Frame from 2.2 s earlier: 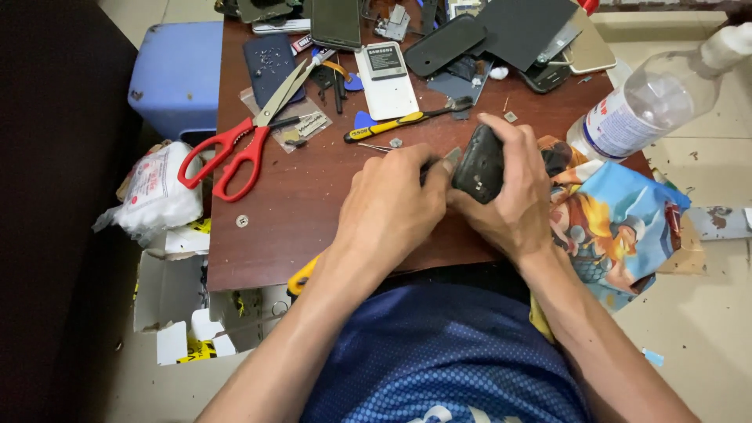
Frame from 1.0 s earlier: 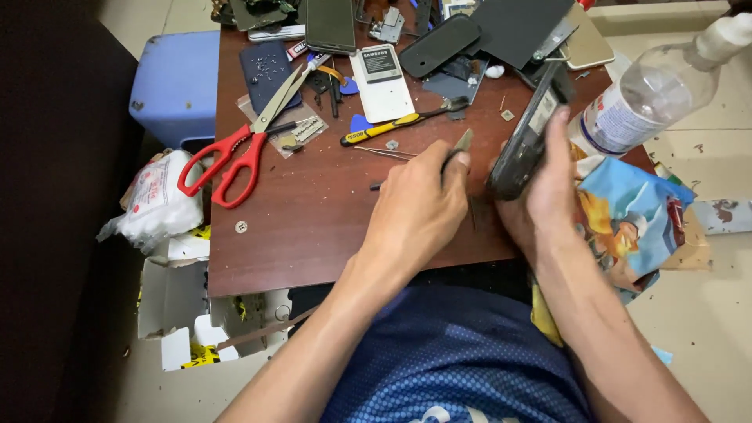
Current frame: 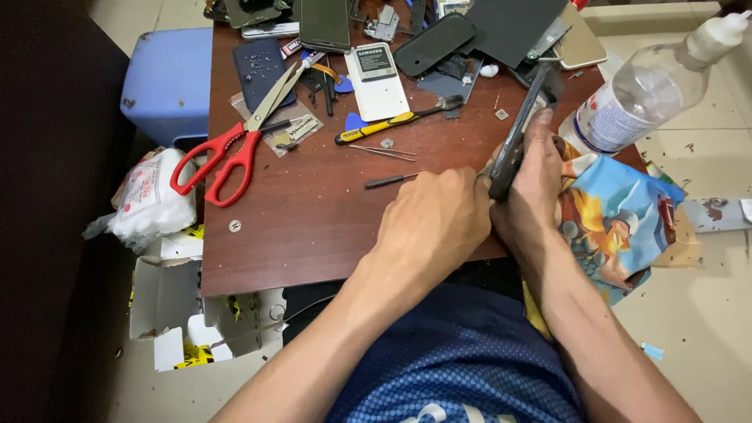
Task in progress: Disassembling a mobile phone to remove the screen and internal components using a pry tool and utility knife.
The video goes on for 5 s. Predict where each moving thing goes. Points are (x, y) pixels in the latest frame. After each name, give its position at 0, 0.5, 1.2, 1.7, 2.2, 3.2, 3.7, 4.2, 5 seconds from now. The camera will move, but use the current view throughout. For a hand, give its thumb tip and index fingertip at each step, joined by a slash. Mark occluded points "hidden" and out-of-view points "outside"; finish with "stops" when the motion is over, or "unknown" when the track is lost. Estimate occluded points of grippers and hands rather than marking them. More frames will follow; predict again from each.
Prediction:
black smartphone without back cover: (522, 130) (536, 125) (528, 129) (525, 129) (510, 131) (520, 133) (515, 137) (516, 133) (527, 141)
left hand: (479, 189)/(469, 208) (483, 193)/(478, 205) (489, 187)/(483, 192) (490, 190)/(479, 199) (478, 202)/(462, 214) (478, 200)/(465, 211) (473, 211)/(465, 216) (480, 204)/(463, 213) (476, 225)/(467, 232)
right hand: (552, 110)/(516, 141) (565, 100)/(529, 137) (557, 104)/(525, 147) (558, 104)/(529, 155) (544, 108)/(519, 139) (550, 115)/(517, 148) (541, 116)/(516, 143) (546, 116)/(531, 124) (523, 123)/(526, 135)

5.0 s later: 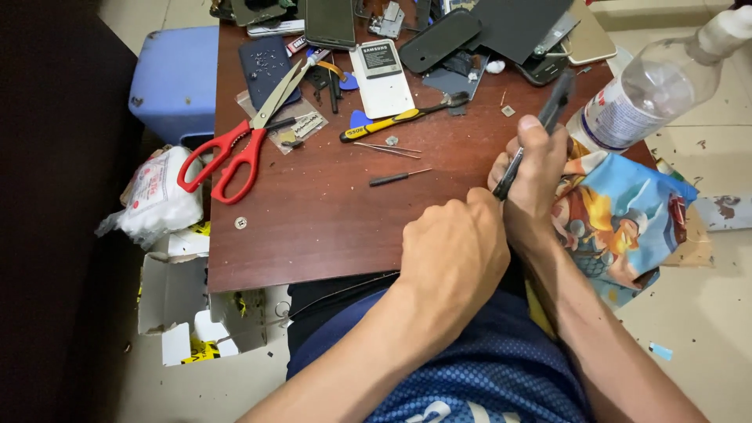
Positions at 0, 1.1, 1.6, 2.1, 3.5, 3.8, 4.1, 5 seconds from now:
black smartphone without back cover: (535, 134) (534, 133) (531, 135) (545, 135) (544, 131) (542, 131) (539, 130) (551, 135)
left hand: (482, 220)/(473, 227) (479, 208)/(465, 227) (456, 214)/(450, 219) (483, 202)/(470, 224) (497, 206)/(476, 220) (499, 204)/(477, 218) (494, 207)/(476, 221) (475, 205)/(466, 215)
right hand: (531, 115)/(534, 128) (505, 127)/(530, 129) (477, 131)/(536, 133) (513, 124)/(546, 126) (545, 108)/(533, 126) (543, 108)/(532, 127) (538, 108)/(532, 126) (516, 123)/(548, 123)

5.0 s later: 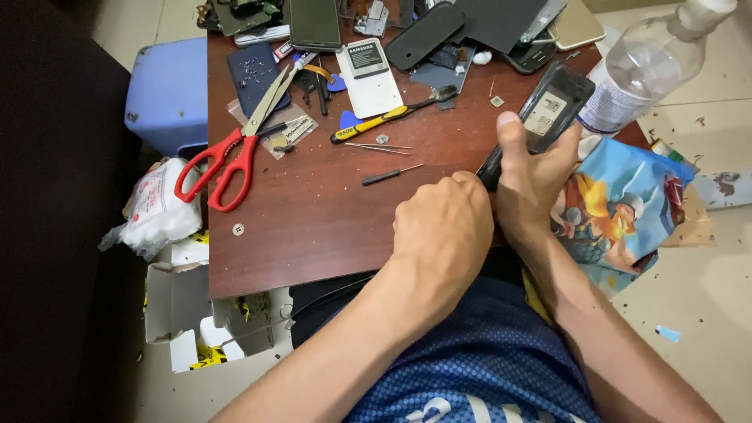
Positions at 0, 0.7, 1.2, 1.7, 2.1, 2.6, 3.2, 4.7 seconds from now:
black smartphone without back cover: (537, 125) (562, 141) (532, 106) (520, 112) (520, 113) (524, 110) (522, 104) (521, 88)
yellow-handled knife: hidden (369, 213) (393, 198) (389, 200) (389, 203) (390, 203) (384, 196) (380, 204)
left hand: (466, 199)/(458, 210) (400, 120)/(401, 147) (428, 160)/(410, 163) (420, 167)/(405, 154) (426, 172)/(406, 158) (425, 174)/(406, 158) (413, 156)/(407, 150) (296, 130)/(274, 127)
right hand: (500, 115)/(534, 112) (545, 124)/(555, 129) (547, 89)/(514, 104) (565, 75)/(503, 104) (566, 73)/(499, 107) (568, 70)/(506, 103) (539, 74)/(510, 92) (524, 65)/(510, 73)

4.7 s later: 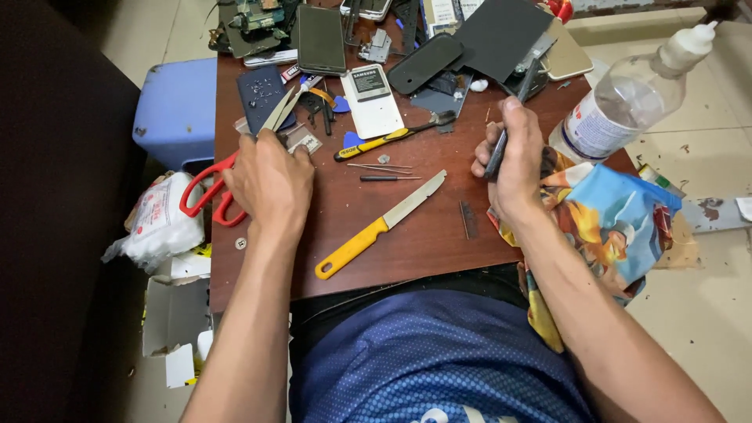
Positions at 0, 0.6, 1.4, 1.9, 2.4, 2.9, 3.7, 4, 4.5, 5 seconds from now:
black smartphone without back cover: (512, 119) (511, 127) (508, 131) (504, 133) (503, 132) (507, 136) (504, 134) (502, 136) stops
double-edge razor blade: (305, 142) (309, 128) (475, 167) (471, 169) (468, 174) (466, 175) (465, 172) stops
left hand: (301, 152)/(280, 149) (317, 139)/(303, 132) (479, 179)/(476, 178) (469, 183)/(464, 185) (467, 187)/(462, 191) (463, 188)/(457, 191) (465, 185)/(458, 186) (465, 187)/(459, 191) (462, 183)/(458, 185) (459, 180)/(456, 184)
right hand: (514, 98)/(502, 105) (530, 98)/(497, 116) (521, 113)/(498, 118) (505, 115)/(496, 122) (500, 119)/(499, 126) (489, 119)/(503, 122) (508, 119)/(503, 130) (497, 120)/(496, 133) (495, 122)/(496, 132) (491, 120)/(498, 130)

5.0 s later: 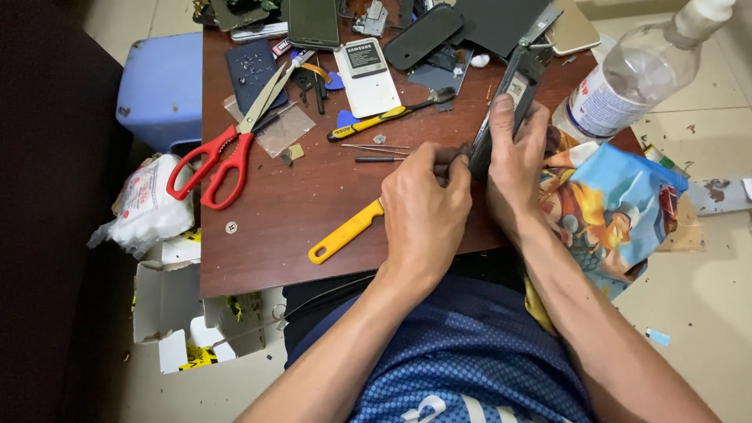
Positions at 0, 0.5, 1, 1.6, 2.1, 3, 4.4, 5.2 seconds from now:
left hand: (463, 160)/(459, 164) (464, 155)/(459, 156) (470, 164)/(467, 163) (471, 167)/(469, 165) (469, 166)/(468, 163) (463, 153)/(463, 152) (470, 157)/(466, 157) (396, 143)/(391, 136)
right hand: (498, 95)/(504, 107) (481, 99)/(495, 105) (500, 92)/(499, 107) (507, 98)/(505, 111) (501, 95)/(501, 110) (488, 94)/(499, 104) (497, 95)/(491, 110) (516, 102)/(510, 102)

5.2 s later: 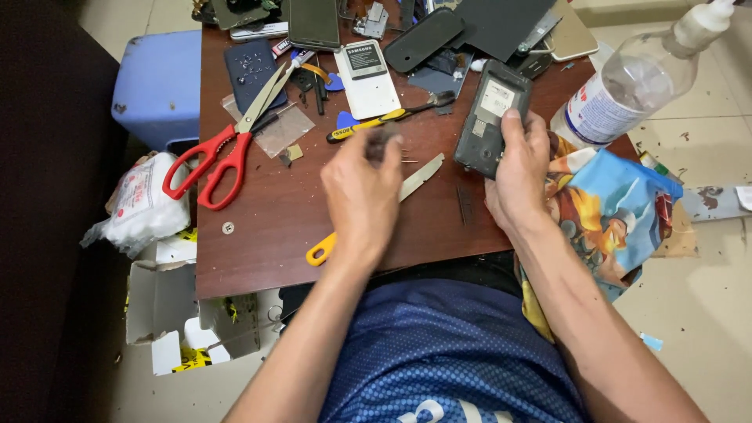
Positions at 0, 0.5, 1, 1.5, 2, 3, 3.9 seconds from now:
black smartphone without back cover: (491, 120) (507, 115) (502, 119) (500, 123) (503, 123) (501, 133) (489, 136)
left hand: (395, 144)/(390, 137) (295, 127)/(286, 115) (308, 129)/(294, 112) (424, 194)/(409, 171) (411, 187)/(406, 181) (435, 164)/(426, 173) (427, 173)/(415, 175)
right hand: (515, 104)/(509, 105) (534, 107)/(514, 122) (532, 104)/(519, 114) (535, 103)/(520, 102) (548, 104)/(507, 97) (545, 94)/(481, 95) (512, 108)/(493, 92)

